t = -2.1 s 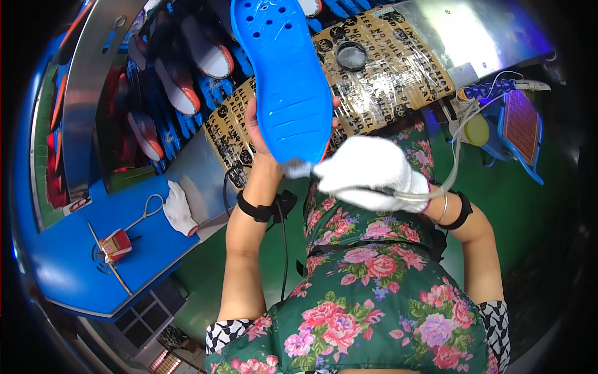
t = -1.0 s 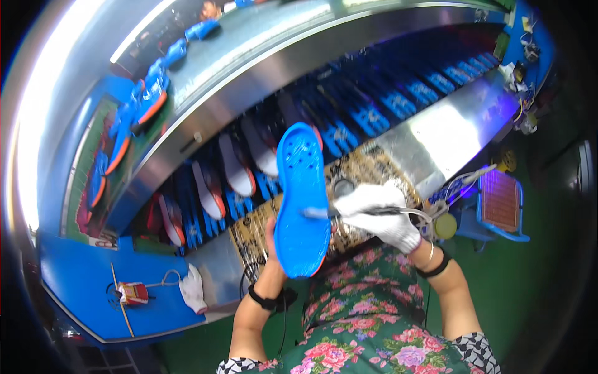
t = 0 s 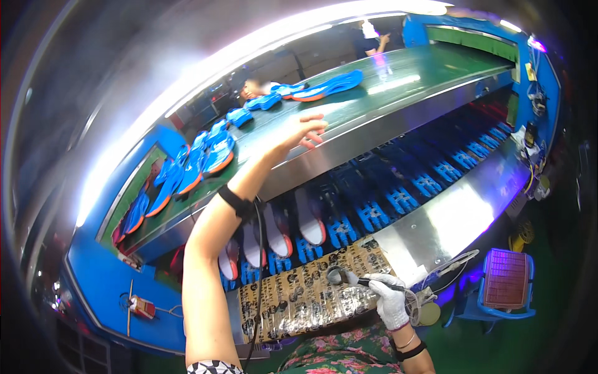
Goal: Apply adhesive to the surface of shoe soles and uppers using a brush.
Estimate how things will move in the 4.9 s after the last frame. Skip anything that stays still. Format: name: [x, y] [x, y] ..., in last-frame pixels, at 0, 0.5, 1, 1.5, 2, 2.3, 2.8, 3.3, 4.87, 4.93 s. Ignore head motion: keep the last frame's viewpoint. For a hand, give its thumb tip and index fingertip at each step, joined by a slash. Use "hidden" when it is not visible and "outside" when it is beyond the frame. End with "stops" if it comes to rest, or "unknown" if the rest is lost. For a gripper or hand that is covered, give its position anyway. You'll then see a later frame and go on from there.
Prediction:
glue brush with feed tube: [363, 281] [374, 279] [377, 275] [355, 286] [359, 275] [314, 292] [292, 304] [292, 289] [288, 327] [292, 316]
blue shoe sole with orange trim: [329, 87] [325, 84] [315, 94] [308, 126] [257, 277] [294, 332] [289, 322] [295, 316] [276, 298] [273, 297]
left hand: [323, 122]/[322, 117] [301, 100]/[305, 84] [290, 127]/[294, 117] [273, 141]/[269, 142] [224, 238]/[213, 227] [287, 297]/[291, 286] [268, 313]/[311, 310] [271, 311]/[303, 297] [259, 301]/[296, 302] [252, 296]/[291, 297]
right hand: [374, 283]/[372, 276] [381, 283]/[381, 277] [385, 279]/[384, 272] [365, 288]/[363, 282] [368, 277]/[367, 269] [328, 295]/[324, 284] [300, 309]/[298, 299] [297, 309]/[287, 297] [296, 334]/[288, 329] [300, 328]/[295, 322]

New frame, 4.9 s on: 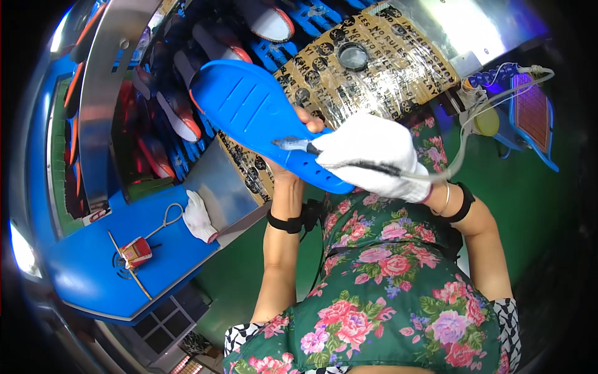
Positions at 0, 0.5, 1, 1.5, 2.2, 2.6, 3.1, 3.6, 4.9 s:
glue brush with feed tube: [316, 149] [318, 176] [318, 182] [318, 184] [325, 114] [292, 90] [305, 105] [301, 140] [318, 178]
blue shoe sole with orange trim: [266, 126] [263, 121] [263, 118] [286, 110] [303, 150] [317, 131] [315, 134] [282, 104] [289, 91]
left hand: [233, 141]/[295, 114] [231, 135]/[285, 108] [218, 123]/[277, 94] [238, 99]/[303, 88] [266, 169]/[318, 135] [282, 156]/[344, 123] [293, 156]/[329, 129] [255, 136]/[299, 89] [241, 110]/[318, 85]
right hand: [338, 166]/[326, 160] [334, 193]/[325, 184] [334, 198]/[323, 191] [336, 185]/[328, 181] [342, 112]/[332, 101] [323, 106]/[309, 89] [331, 134]/[316, 121] [324, 163]/[308, 154] [342, 197]/[323, 194]

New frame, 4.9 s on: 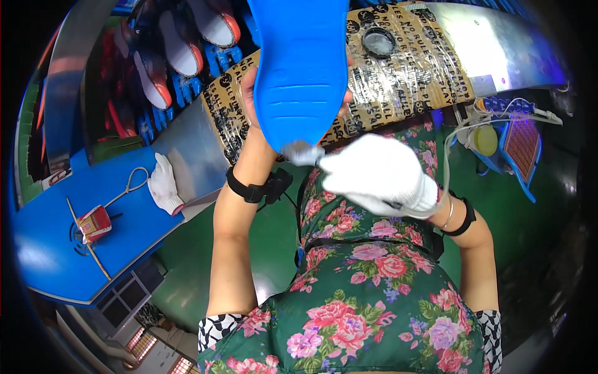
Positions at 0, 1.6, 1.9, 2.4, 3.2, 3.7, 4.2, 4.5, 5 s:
glue brush with feed tube: [323, 161] [348, 121] [368, 128] [409, 101] [383, 107] [386, 91] [367, 66] [360, 64] [367, 60]
blue shoe sole with orange trim: [301, 56] [313, 82] [277, 76] [75, 71] hidden hidden hidden hidden hidden
left hand: [245, 65]/[336, 58] [273, 82]/[330, 73] [219, 98]/[294, 63] unknown
right hand: [344, 186]/[329, 180] [371, 146]/[364, 134] [397, 180]/[377, 167] [423, 157]/[416, 137] [390, 135]/[391, 127] [388, 110]/[392, 97] [377, 80]/[379, 68] [370, 77]/[371, 64] [379, 72]/[379, 59]

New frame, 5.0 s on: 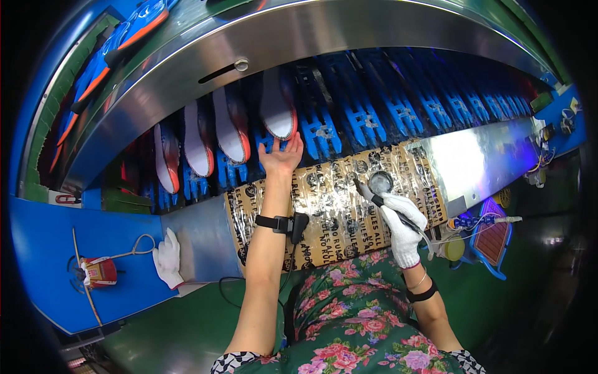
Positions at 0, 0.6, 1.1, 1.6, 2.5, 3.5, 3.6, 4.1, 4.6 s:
glue brush with feed tube: [377, 200] [372, 183] [373, 174] [357, 181] [386, 268] [366, 266] [365, 270] [368, 295] [376, 267]
shoe upper with white stitched bottom: [277, 105] [273, 102] [283, 122] [319, 176] [336, 193] [349, 217] [349, 218] [346, 216] [332, 208]
left hand: [257, 143]/[276, 132] [278, 90]/[281, 78] [276, 118]/[287, 106] [337, 182]/[330, 155] [337, 196]/[356, 186] [360, 228]/[375, 223] [357, 229]/[373, 229] [351, 228]/[366, 219] [351, 223]/[353, 216]
right hand: [384, 210]/[387, 201] [380, 190]/[382, 180] [390, 176]/[385, 164] [380, 179]/[371, 168] [405, 259]/[394, 256] [386, 292]/[377, 291] [383, 297]/[374, 294] [389, 306]/[383, 301] [395, 298]/[387, 293]

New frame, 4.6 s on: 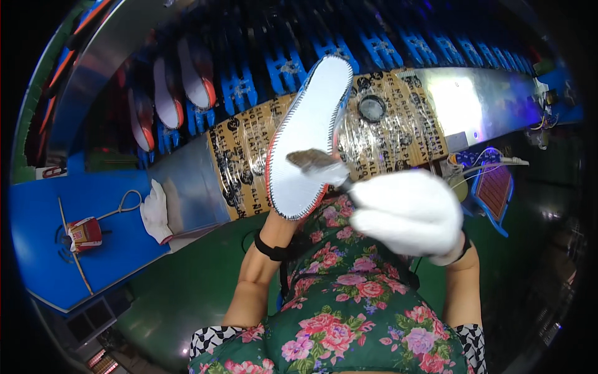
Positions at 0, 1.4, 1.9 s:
glue brush with feed tube: [347, 185] [388, 125] [383, 114]
shoe upper with white stitched bottom: [307, 137] [233, 54] [230, 51]
left hand: [328, 151]/[332, 146] [225, 51]/[238, 40] [195, 79]/[216, 80]
right hand: [374, 226]/[361, 217] [405, 134]/[401, 124] [401, 124]/[395, 114]

